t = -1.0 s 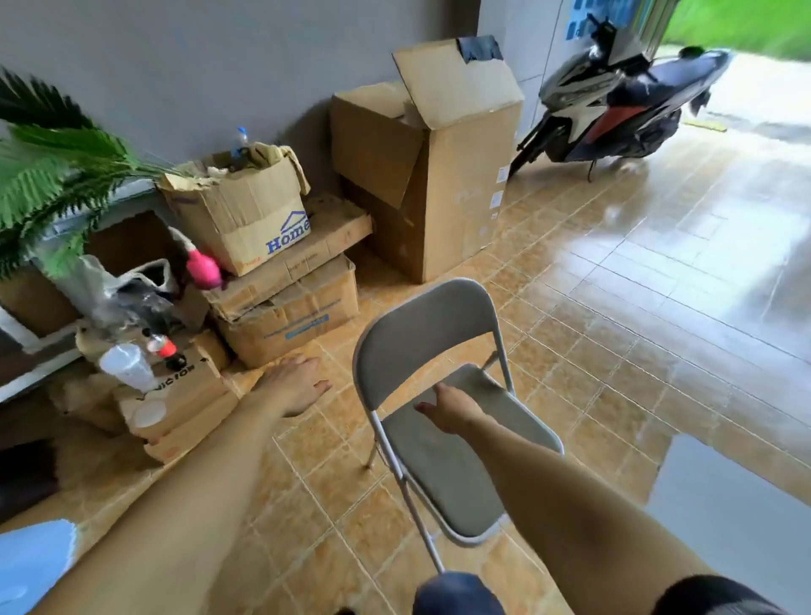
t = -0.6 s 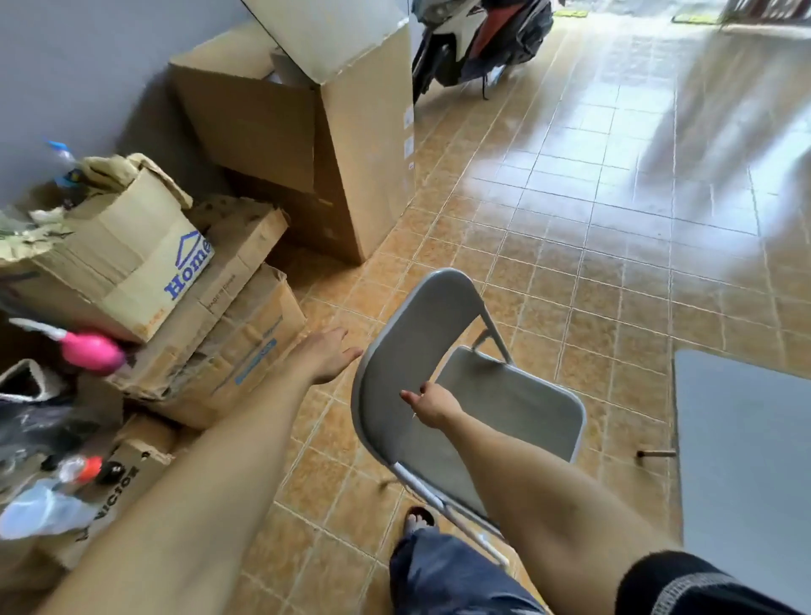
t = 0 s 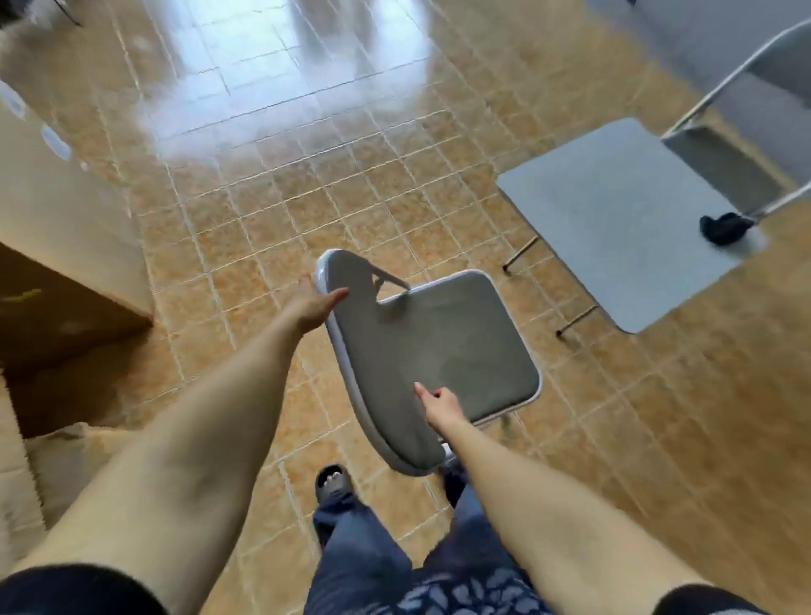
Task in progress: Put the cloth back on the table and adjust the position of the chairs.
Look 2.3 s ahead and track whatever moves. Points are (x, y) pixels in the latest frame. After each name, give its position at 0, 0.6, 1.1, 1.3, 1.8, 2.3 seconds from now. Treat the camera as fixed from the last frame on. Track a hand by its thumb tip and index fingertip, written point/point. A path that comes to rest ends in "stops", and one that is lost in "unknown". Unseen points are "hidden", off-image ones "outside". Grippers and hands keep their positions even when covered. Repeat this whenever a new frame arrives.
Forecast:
gray folding chair: (424, 355) (426, 358) (429, 351) (439, 336) (471, 310) (473, 307)
left hand: (349, 289)/(312, 278) (353, 321)/(350, 313) (361, 313)/(359, 304) (386, 300)/(379, 292) (445, 266)/(434, 263) (452, 259)/(438, 261)
right hand: (414, 384)/(432, 401) (412, 416)/(415, 441) (421, 411)/(421, 426) (449, 392)/(447, 408) (510, 352)/(505, 365) (511, 341)/(505, 366)

